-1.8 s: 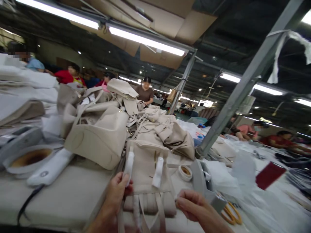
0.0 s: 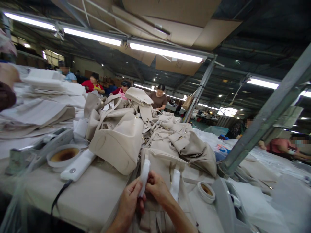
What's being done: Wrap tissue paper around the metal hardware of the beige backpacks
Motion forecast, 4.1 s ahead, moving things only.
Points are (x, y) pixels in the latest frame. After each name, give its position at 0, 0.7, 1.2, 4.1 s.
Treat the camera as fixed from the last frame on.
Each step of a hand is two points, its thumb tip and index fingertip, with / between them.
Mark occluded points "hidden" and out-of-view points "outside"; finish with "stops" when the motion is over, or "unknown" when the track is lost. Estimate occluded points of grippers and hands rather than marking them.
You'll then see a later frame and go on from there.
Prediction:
beige backpack: (161, 191) (160, 189) (162, 187) (150, 49)
left hand: (143, 180)/(147, 181) (144, 182)/(134, 170) (144, 186)/(143, 174) (127, 45)/(123, 42)
right hand: (144, 185)/(145, 180) (147, 185)/(141, 181) (145, 181)/(134, 176) (166, 59)/(163, 66)

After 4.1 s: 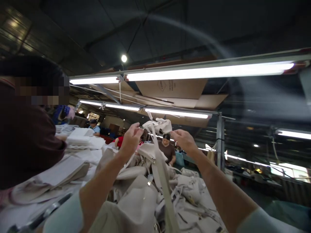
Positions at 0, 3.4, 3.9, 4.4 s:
beige backpack: (136, 201) outside outside outside
left hand: (141, 128)/(139, 124) outside unknown
right hand: (171, 132)/(170, 136) outside outside outside

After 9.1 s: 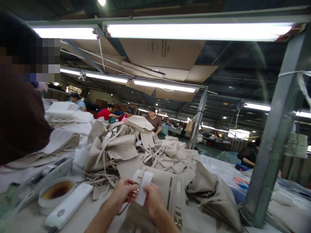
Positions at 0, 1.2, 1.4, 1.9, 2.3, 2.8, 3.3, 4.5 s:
beige backpack: (158, 201) (160, 209) (162, 211) (159, 211) (161, 210) (161, 208) (160, 210) (159, 210)
white tissue paper piece: (143, 186) (143, 189) (142, 193) (139, 194) (138, 195) (136, 192) (133, 199) (131, 204)
left hand: (142, 185)/(134, 185) (147, 187)/(144, 188) (145, 187)/(143, 187) (147, 191)/(143, 192) (145, 187)/(141, 192) (141, 182)/(138, 185) (141, 183)/(137, 191) (136, 189)/(132, 194)
right hand: (143, 187)/(141, 184) (142, 191)/(140, 186) (146, 184)/(139, 188) (142, 187)/(140, 192) (141, 186)/(140, 193) (140, 187)/(137, 197) (140, 181)/(142, 188) (137, 191)/(134, 188)

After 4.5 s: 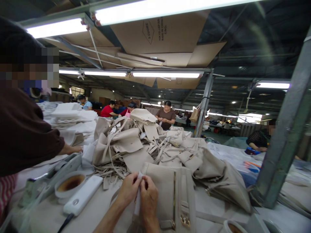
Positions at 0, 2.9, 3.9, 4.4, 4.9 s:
beige backpack: (165, 197) (165, 208) (166, 202) stops
left hand: (142, 180)/(138, 184) (148, 181)/(146, 190) (143, 178)/(144, 188) (142, 176)/(143, 186) (141, 178)/(145, 188)
right hand: (143, 181)/(140, 178) outside (149, 189)/(148, 193) (144, 184)/(142, 185) (140, 180)/(144, 196)

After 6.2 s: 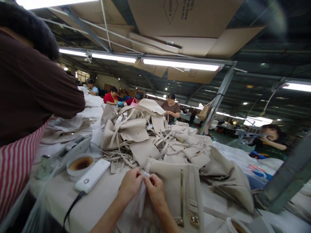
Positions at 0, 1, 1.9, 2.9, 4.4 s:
beige backpack: (170, 195) (171, 202) (171, 205) stops
left hand: (143, 178)/(142, 180) (143, 187)/(146, 193) (149, 197)/(148, 202) (147, 190)/(148, 196) (146, 191)/(146, 203)
right hand: (143, 177)/(147, 184) (149, 179)/(145, 184) (147, 186)/(147, 188) (145, 194)/(142, 189) (141, 189)/(144, 193)

